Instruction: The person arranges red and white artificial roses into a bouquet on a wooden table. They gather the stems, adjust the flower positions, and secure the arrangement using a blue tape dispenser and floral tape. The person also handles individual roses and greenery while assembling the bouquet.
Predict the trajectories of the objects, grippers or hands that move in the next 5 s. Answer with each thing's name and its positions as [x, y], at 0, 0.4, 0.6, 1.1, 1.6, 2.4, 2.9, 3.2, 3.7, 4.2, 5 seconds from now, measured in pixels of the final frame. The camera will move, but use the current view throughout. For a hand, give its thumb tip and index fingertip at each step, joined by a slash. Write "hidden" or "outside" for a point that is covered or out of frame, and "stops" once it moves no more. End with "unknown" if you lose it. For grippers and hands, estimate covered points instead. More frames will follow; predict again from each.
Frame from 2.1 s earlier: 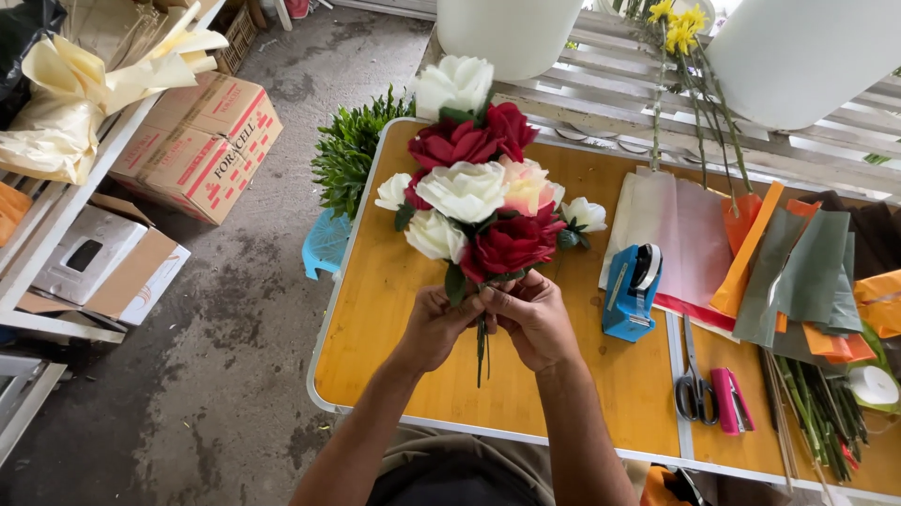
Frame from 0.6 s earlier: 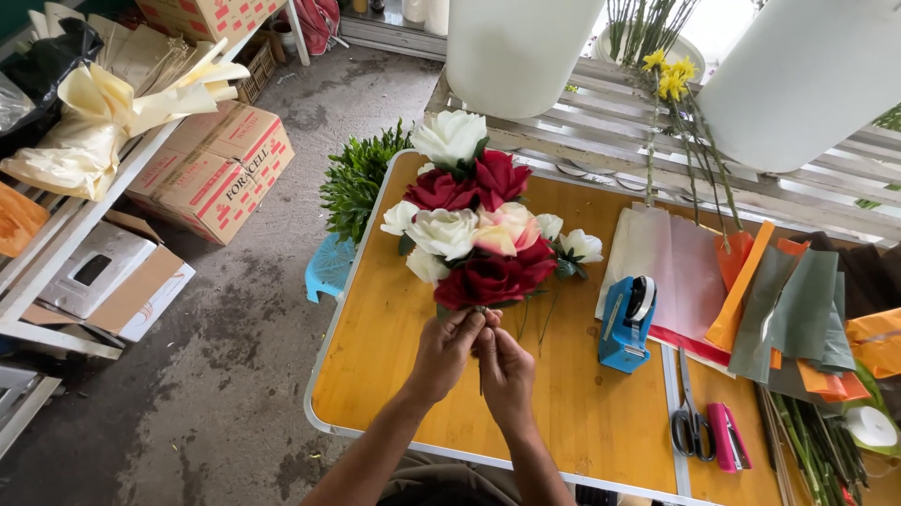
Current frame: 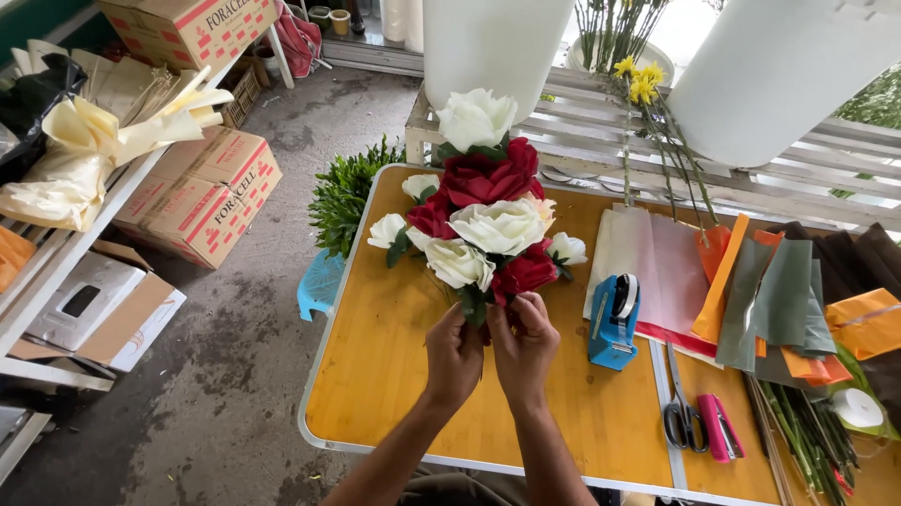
bouquet of red and white artificial roses: [486, 218] [500, 224] [495, 227] [501, 232] [486, 233] [477, 235] [478, 251] [487, 267] [519, 281] [509, 290] [496, 298]
left hand: [473, 313]/[494, 323] [491, 324]/[504, 325] [491, 326]/[496, 338] [489, 324]/[495, 310] [492, 310]/[504, 316] [490, 319]/[496, 330] [499, 336]/[507, 341] [512, 350]/[525, 349] [545, 358]/[552, 365] [551, 360]/[555, 357] [543, 361]/[574, 342]
right hand: [495, 300]/[494, 306] [513, 309]/[508, 316] [505, 310]/[502, 321] [498, 315]/[504, 331] [510, 330]/[500, 314] [489, 338]/[471, 350] [500, 341]/[490, 362] [523, 364]/[517, 383] [550, 379]/[536, 390] [561, 373]/[557, 357] [566, 366]/[564, 371]

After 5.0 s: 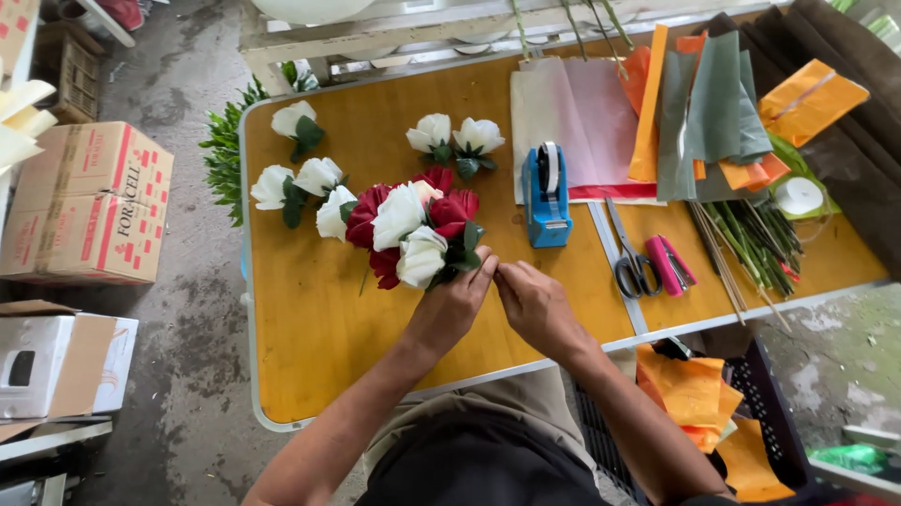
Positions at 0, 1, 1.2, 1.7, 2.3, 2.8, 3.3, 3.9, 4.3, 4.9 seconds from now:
bouquet of red and white artificial roses: [401, 232] [377, 226] [383, 233] [439, 222] [442, 222] [447, 225] stops
left hand: [473, 278]/[497, 248] [445, 274]/[456, 269] [450, 288]/[459, 281] [514, 258]/[519, 252] [521, 249]/[524, 243] [529, 253]/[533, 248] [530, 252]/[537, 251] stops
right hand: [495, 276]/[495, 282] [624, 225]/[614, 222] [568, 209]/[568, 210] [561, 212]/[561, 216] [564, 234]/[553, 250] [567, 261]/[554, 272] [564, 270]/[556, 272] [566, 242]/[576, 236] [582, 260]/[573, 268] [583, 231]/[584, 200]

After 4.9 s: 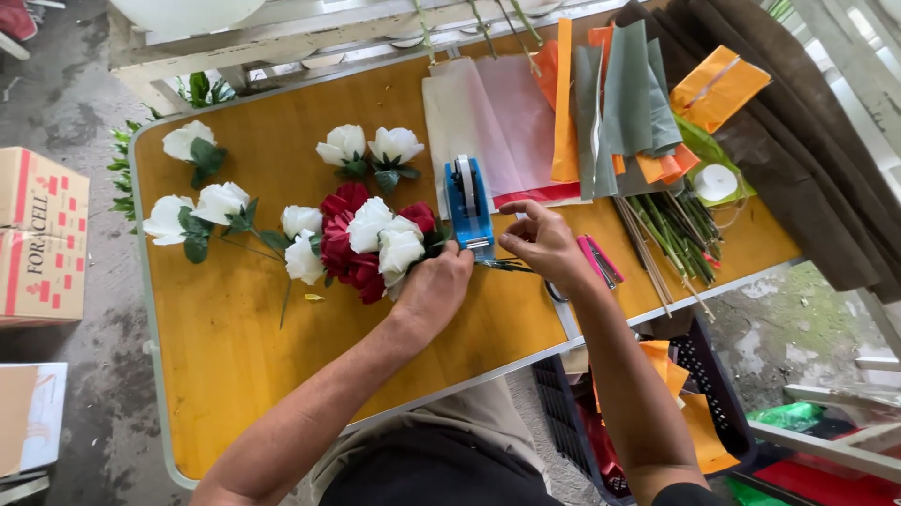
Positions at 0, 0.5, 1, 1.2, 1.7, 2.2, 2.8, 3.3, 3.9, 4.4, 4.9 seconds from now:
bouquet of red and white artificial roses: [367, 245] [369, 247] [369, 255] [355, 253] [349, 266] [356, 264] [357, 263] [351, 272] [308, 264] [237, 273] [232, 291]
left hand: [455, 268]/[462, 270] [455, 269]/[463, 270] [457, 259]/[468, 262] [443, 262]/[455, 265] [432, 275]/[446, 272] [454, 270]/[459, 264] [451, 269]/[471, 238] [451, 274]/[472, 234] [419, 275]/[434, 268] [361, 285]/[363, 294] [344, 303]/[353, 309]
right hand: [500, 242]/[499, 209] [501, 247]/[510, 242] [484, 285]/[483, 288] [503, 275]/[502, 263] [469, 252]/[486, 221] [469, 260]/[466, 241] [477, 263]/[469, 250] [476, 262]/[463, 257] [458, 277]/[454, 284] [396, 283]/[392, 303] [417, 299]/[399, 286]

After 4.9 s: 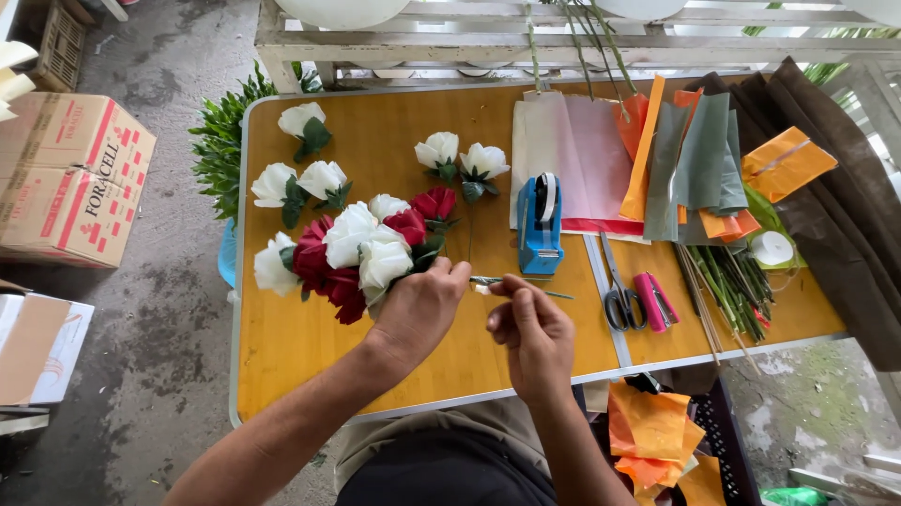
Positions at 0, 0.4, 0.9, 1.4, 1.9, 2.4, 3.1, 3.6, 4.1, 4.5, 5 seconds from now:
bouquet of red and white artificial roses: [352, 254] [344, 258] [366, 233] [336, 225] [454, 201] [489, 245] [457, 173] [449, 187] [423, 146] [337, 124] [309, 140]
left hand: [439, 287]/[451, 293] [439, 282]/[451, 290] [427, 301]/[434, 315] [393, 314]/[391, 325] [398, 344]/[402, 319] [441, 340]/[454, 326] [437, 281]/[438, 267] [435, 288]/[433, 267] [404, 262]/[412, 249] [364, 248]/[369, 237] [351, 257]/[356, 239]
right hand: [522, 292]/[504, 278] [477, 293]/[482, 275] [461, 315]/[468, 303] [413, 325]/[404, 327] [439, 315]/[429, 310] [451, 333]/[446, 326] [459, 317]/[454, 293] [456, 313]/[450, 296] [446, 315]/[445, 296] [440, 314]/[440, 295] [438, 307]/[436, 296]

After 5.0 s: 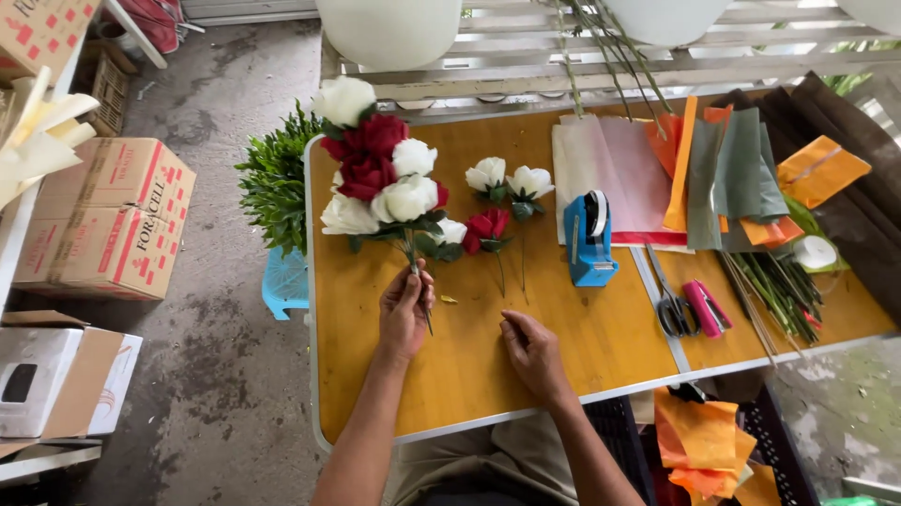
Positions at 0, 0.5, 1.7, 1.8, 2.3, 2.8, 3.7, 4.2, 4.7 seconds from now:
bouquet of red and white artificial roses: [380, 171] [285, 189] [397, 163] [399, 168] [396, 176] [379, 183] [264, 283] [372, 196] [469, 165]
single red artificial rose: [486, 228] [486, 228] [531, 251] [532, 259] [513, 282] [479, 244] [371, 347] [458, 283] [524, 269]
left hand: [418, 277]/[422, 261] [361, 316]/[367, 294] [460, 297]/[462, 285] [450, 300]/[452, 274] [451, 301]/[457, 285] [464, 305]/[473, 299] [403, 371]/[406, 361] [446, 325]/[445, 304] [503, 310]/[498, 282]
right hand: [504, 322]/[501, 311] [505, 322]/[503, 312] [534, 304]/[532, 294] [534, 313]/[532, 305] [507, 337]/[508, 329] [478, 311]/[480, 303] [407, 378]/[408, 382] [453, 326]/[457, 335] [508, 300]/[512, 320]

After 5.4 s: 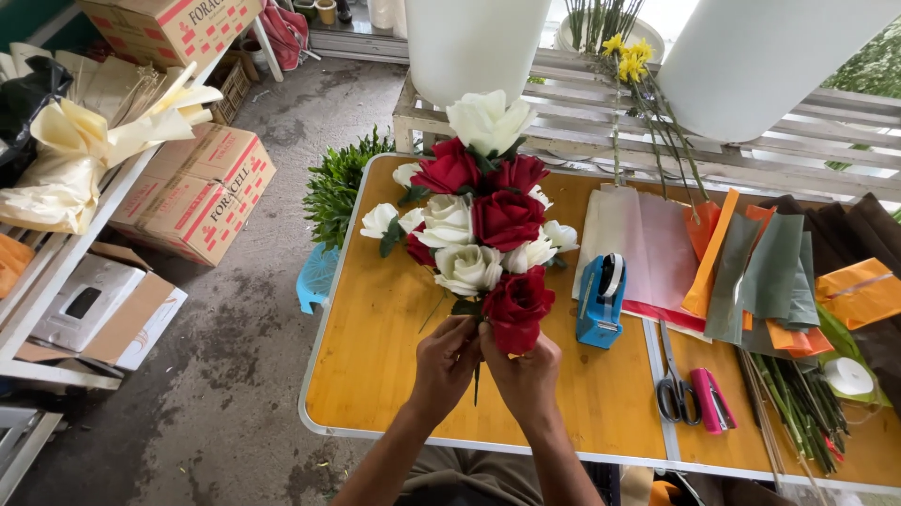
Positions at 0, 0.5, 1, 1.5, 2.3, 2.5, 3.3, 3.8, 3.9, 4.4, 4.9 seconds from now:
bouquet of red and white artificial roses: [486, 208] [501, 218] [446, 205] [366, 217] [349, 262] [379, 251] [429, 225] [435, 233] [439, 235] [444, 223] [419, 225]
single red artificial rose: [517, 305] [519, 314] [412, 263] [335, 295] [328, 337] [359, 314] [435, 303] [454, 315] [462, 315] [468, 296] [424, 286]
single white artificial rose: [467, 259] [467, 259] [467, 259] [467, 259] [498, 270] [521, 269] [504, 285] [506, 285] [509, 284] [514, 270] [555, 274]
left hand: [483, 338]/[488, 328] [485, 340]/[496, 335] [449, 321]/[468, 313] [400, 330]/[411, 319] [388, 370]/[401, 359] [412, 358]/[424, 347] [467, 337]/[475, 336] [472, 339]/[473, 342] [474, 339]/[478, 337] [480, 326]/[481, 332] [468, 326]/[479, 324]
right hand: [483, 329]/[496, 346] [483, 331]/[501, 349] [477, 335]/[470, 333] [475, 353]/[471, 356] [482, 327]/[485, 322] [499, 331]/[507, 319] [478, 352]/[478, 341] [474, 349]/[471, 338] [474, 349]/[471, 336] [480, 341]/[479, 321] [506, 343]/[512, 336]

